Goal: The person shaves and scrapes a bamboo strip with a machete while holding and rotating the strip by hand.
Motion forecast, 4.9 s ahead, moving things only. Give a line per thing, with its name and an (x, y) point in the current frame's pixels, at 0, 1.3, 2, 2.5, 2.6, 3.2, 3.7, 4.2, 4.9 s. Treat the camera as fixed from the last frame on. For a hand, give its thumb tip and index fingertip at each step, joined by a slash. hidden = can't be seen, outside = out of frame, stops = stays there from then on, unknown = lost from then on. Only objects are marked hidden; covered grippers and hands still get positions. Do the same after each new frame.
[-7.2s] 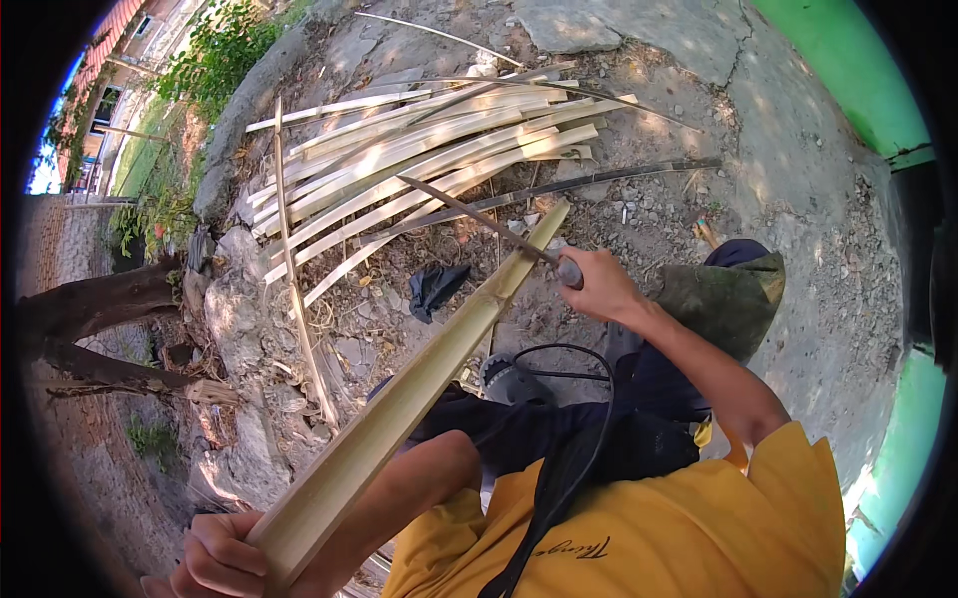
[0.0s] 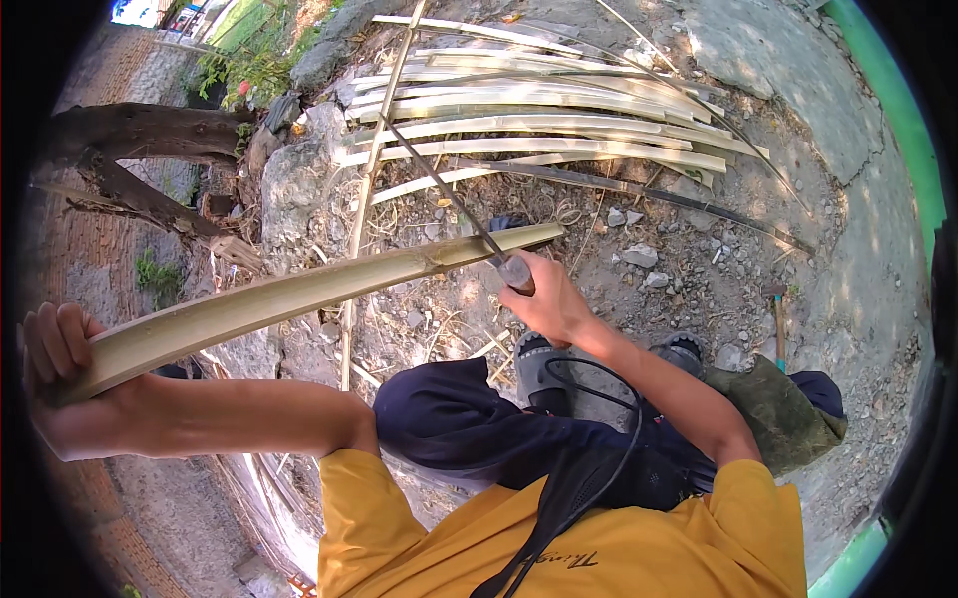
machete: (457, 202) (409, 298) (361, 307) (456, 264) (431, 266) (371, 298) (389, 281) (362, 300) (449, 253)
long split bamboo strip: hidden (359, 382) (348, 372) (348, 367) (343, 364) (345, 364) (350, 362) (346, 369) (354, 359)
right hand: (506, 288)/(517, 280) (488, 403)/(489, 362) (480, 389)/(476, 351) (518, 353)/(525, 333) (508, 357)/(513, 331) (492, 367)/(498, 340) (504, 353)/(497, 325) (483, 376)/(480, 343) (510, 352)/(513, 326)

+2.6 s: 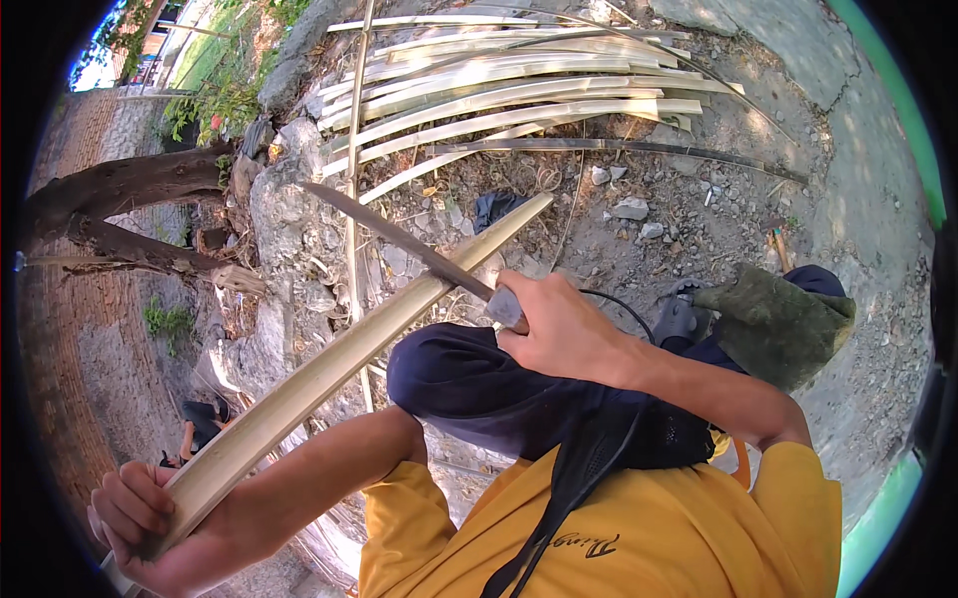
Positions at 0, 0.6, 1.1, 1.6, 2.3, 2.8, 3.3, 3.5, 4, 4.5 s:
machete: (419, 251) (366, 291) (382, 272) (358, 295) (435, 236) (444, 231) (398, 255) (371, 278) (455, 228) (483, 217)
long split bamboo strip: (344, 356) (349, 356) (354, 355) (351, 362) (357, 351) (351, 345) (342, 334) (340, 337) (345, 337) (343, 329)
left hand: (105, 514)/(137, 539) (117, 530)/(136, 543) (123, 539)/(139, 547) (126, 536)/(144, 549) (117, 512)/(144, 543) (110, 497)/(134, 523) (106, 473)/(128, 501) (103, 474)/(128, 507) (106, 481)/(131, 506) (101, 458)/(125, 493)
right hand: (507, 327)/(509, 300) (493, 339)/(495, 312) (503, 323)/(493, 297) (484, 348)/(477, 317) (509, 323)/(509, 297) (519, 301)/(517, 278) (482, 328)/(479, 300) (484, 338)/(480, 306) (516, 301)/(516, 276) (534, 277)/(532, 255)

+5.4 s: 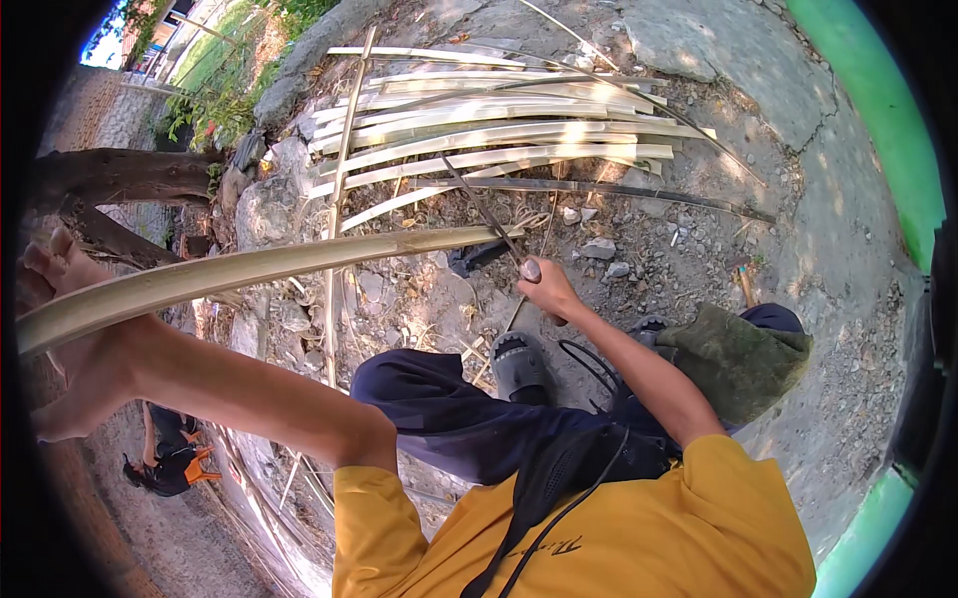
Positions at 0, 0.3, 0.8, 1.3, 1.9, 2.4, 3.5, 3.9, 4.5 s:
machete: (491, 220) (492, 222) (501, 213) (556, 217) (562, 240) (532, 235) (528, 232) (539, 237) (432, 262)
long split bamboo strip: (284, 260) (303, 232) (325, 209) (433, 200) (435, 240) (391, 284) (362, 300) (366, 310) (380, 322)
right hand: (519, 279)/(526, 269) (514, 275)/(523, 248) (526, 271)/(537, 259) (574, 283)/(578, 270) (574, 292)/(578, 284) (557, 295)/(561, 282) (553, 292)/(558, 281) (555, 295)/(561, 285) (512, 328)/(510, 306)

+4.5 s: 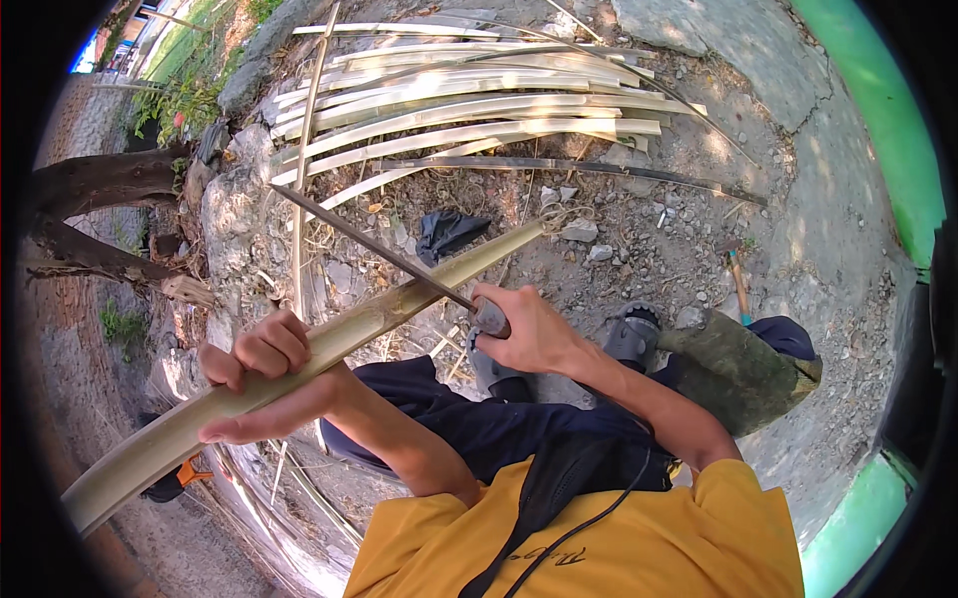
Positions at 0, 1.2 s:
machete: (392, 257) (378, 277)
long split bamboo strip: (329, 342) (337, 373)
left hand: (194, 436)/(239, 371) (234, 437)/(208, 380)
right hand: (484, 328)/(482, 302) (494, 367)/(486, 333)

